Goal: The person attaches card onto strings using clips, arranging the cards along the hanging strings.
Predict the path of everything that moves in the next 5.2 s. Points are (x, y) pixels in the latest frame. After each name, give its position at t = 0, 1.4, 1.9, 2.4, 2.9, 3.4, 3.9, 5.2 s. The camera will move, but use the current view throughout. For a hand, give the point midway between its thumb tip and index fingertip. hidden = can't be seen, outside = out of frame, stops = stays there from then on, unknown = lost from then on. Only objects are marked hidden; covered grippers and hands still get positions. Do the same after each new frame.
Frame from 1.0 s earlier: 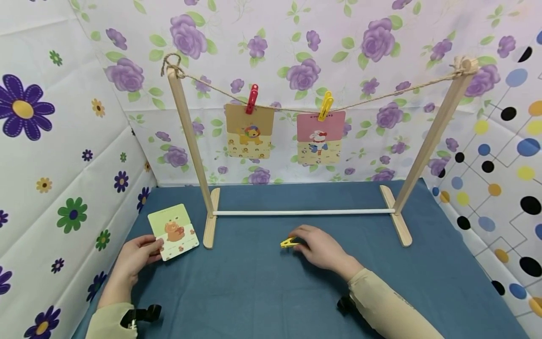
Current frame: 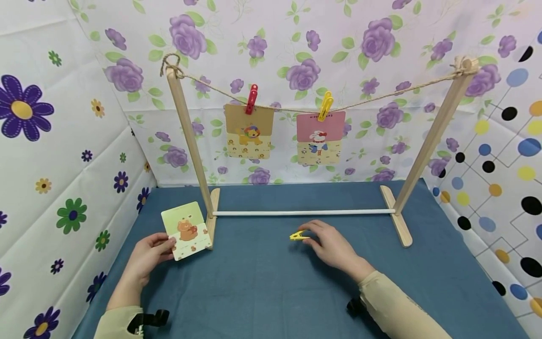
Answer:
green card with orange bear: (186, 230) (211, 228) (226, 226) (252, 225) (276, 220) (295, 218) (316, 212) (352, 182)
yellow clothespin: (300, 235) (327, 223) (336, 218) (358, 199) (375, 189) (383, 181) (389, 167) (415, 134)
left hand: (175, 236) (198, 233) (213, 230) (237, 228) (259, 223) (277, 220) (297, 214) (329, 186)
right hand: (297, 233) (326, 221) (336, 218) (359, 201) (377, 189) (387, 181) (395, 164) (422, 131)

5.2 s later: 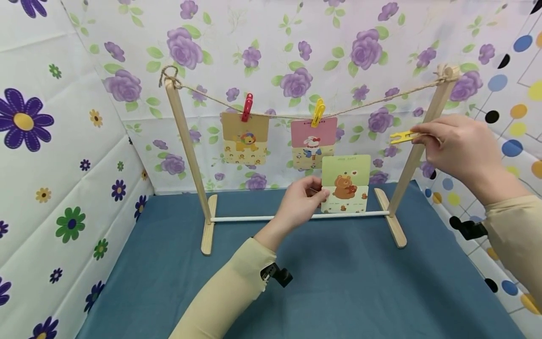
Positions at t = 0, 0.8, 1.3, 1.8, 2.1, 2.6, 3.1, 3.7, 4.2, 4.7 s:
green card with orange bear: (346, 185) (366, 161) (375, 147) (382, 143) (384, 146) (385, 148) (385, 151) (385, 150) stops
yellow clothespin: (403, 137) (414, 112) (420, 90) (413, 85) (410, 89) (408, 96) (408, 104) (408, 111) stops
left hand: (323, 189) (343, 168) (351, 154) (357, 150) (361, 152) (361, 155) (361, 158) (361, 154) stops
right hand: (410, 134) (427, 105) (433, 82) (425, 77) (421, 81) (414, 91) (411, 101) (409, 107) stops

